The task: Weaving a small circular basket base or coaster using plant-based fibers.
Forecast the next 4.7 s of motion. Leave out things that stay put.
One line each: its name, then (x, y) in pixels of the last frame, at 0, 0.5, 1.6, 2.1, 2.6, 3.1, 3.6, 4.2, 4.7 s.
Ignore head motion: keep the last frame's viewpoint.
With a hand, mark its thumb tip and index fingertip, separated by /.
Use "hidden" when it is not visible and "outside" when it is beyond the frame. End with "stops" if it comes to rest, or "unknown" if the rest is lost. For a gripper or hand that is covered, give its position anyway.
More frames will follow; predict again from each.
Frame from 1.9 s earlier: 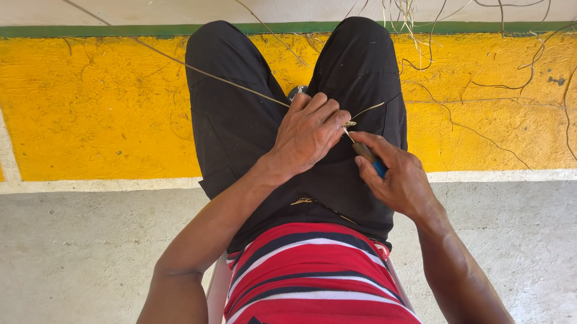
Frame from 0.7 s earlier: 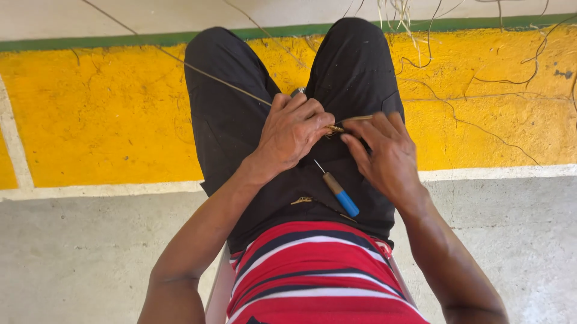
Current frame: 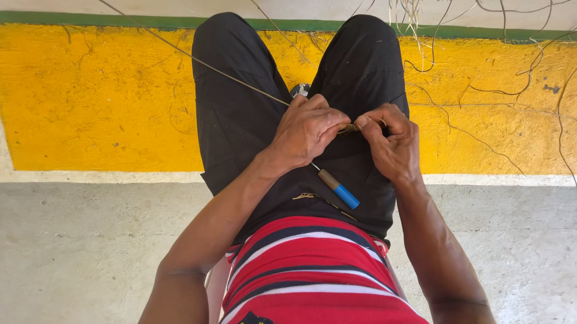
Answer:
right hand: (360, 120)/(362, 123) (358, 139)/(358, 127) (366, 120)/(372, 107) (371, 85)/(370, 76) (360, 114)/(357, 118) (355, 141)/(350, 128) (357, 137)/(364, 127) (354, 133)/(360, 126) (358, 125)/(351, 114)

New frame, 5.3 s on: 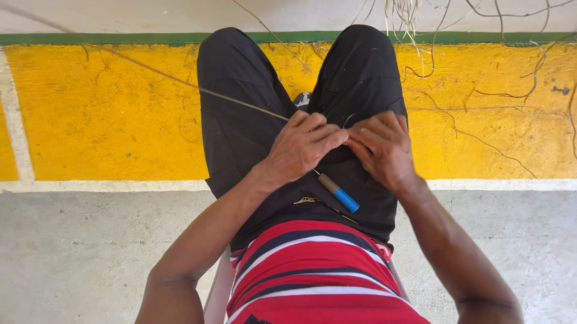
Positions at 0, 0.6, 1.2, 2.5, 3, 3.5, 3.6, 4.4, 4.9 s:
left hand: (338, 145)/(346, 134) (337, 143)/(340, 135) (341, 135)/(344, 131) (341, 134)/(353, 119) (341, 138)/(356, 127) (340, 137)/(343, 120) (341, 137)/(342, 123) (342, 144)/(345, 138) (327, 145)/(348, 131)
right hand: (345, 144)/(349, 134) (346, 146)/(349, 136) (353, 140)/(354, 130) (352, 141)/(359, 134) (349, 136)/(365, 101) (351, 123)/(350, 118) (357, 119)/(357, 112) (350, 133)/(352, 134) (346, 143)/(347, 131)

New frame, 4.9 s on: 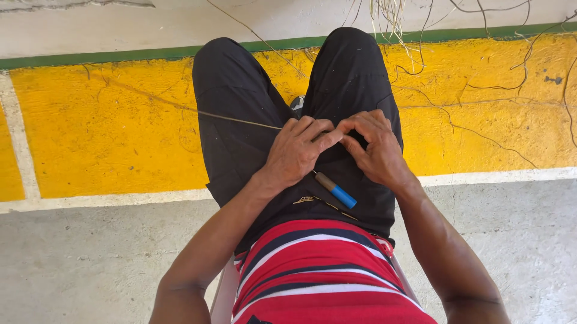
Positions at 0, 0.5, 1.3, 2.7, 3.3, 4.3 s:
small woven fiber disc with long core strand: (334, 138) (327, 138) hidden (331, 118) stops
blue-handled awl: (334, 189) (334, 189) (334, 189) (344, 175) (346, 146) (348, 140)
left hand: (322, 144)/(342, 129) (327, 150)/(321, 133) (336, 147)/(341, 140) (324, 114)/(325, 113) stops
right hand: (341, 142)/(341, 130) (338, 142)/(336, 133) (343, 144)/(340, 131) (336, 192)/(342, 170) (337, 149)/(344, 127) (342, 148)/(343, 129)

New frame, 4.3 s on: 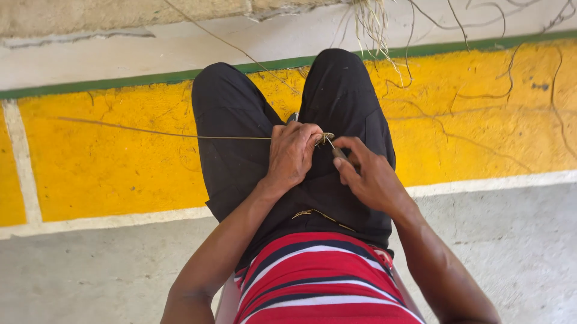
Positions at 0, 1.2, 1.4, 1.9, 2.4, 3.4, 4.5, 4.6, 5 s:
small woven fiber disc with long core strand: (325, 138) (320, 134) (323, 132) (325, 129) (322, 128) (323, 133) (325, 126) stops
blue-handled awl: (341, 157) (347, 209) stops
right hand: (335, 165)/(335, 147) (357, 112)/(358, 107) (386, 50)/(387, 48) outside outside outside outside outside outside

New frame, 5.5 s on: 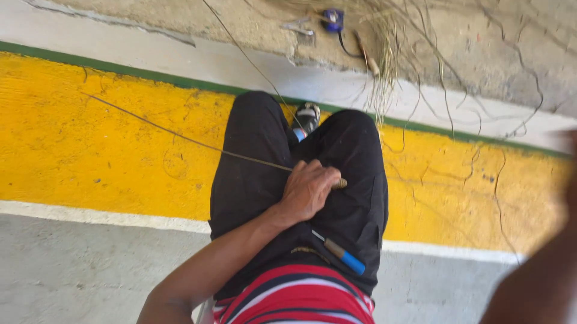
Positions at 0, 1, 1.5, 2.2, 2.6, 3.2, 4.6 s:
long pale fiber strand: hidden (384, 172) (396, 185) (444, 167) (383, 192) (376, 152) (347, 192)
right hand: (507, 152)/(509, 139) (415, 173)/(419, 172) (567, 194)/(563, 199) (402, 188)/(405, 186) (346, 194)/(350, 193) (340, 187)/(346, 185) (358, 136)/(358, 136)

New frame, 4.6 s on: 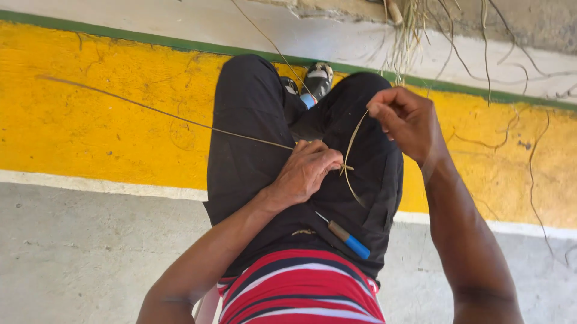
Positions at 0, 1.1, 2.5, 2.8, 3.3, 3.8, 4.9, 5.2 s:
small woven fiber disc with long core strand: (345, 167) (334, 179) (310, 202) (312, 201) (312, 177) (332, 163) (340, 177) (343, 169)
wooden-handled knife: (394, 12) (417, 98) (334, 149) (375, 98) hidden hidden hidden hidden
long pale fiber strand: (350, 180) (382, 234) (359, 160) (364, 165) (326, 207) (371, 161) (340, 224) (351, 221)
left hand: (335, 172)/(341, 165) (336, 164)/(331, 170) (317, 184)/(311, 185) (316, 184)/(311, 186) (313, 164)/(311, 163) (332, 156)/(330, 154) (335, 175)/(335, 172) (337, 171)/(342, 165)
right hand: (366, 116)/(367, 115) (412, 118)/(402, 105) (342, 157)/(338, 150) (358, 71)/(349, 59) outside (337, 170)/(338, 162) unknown

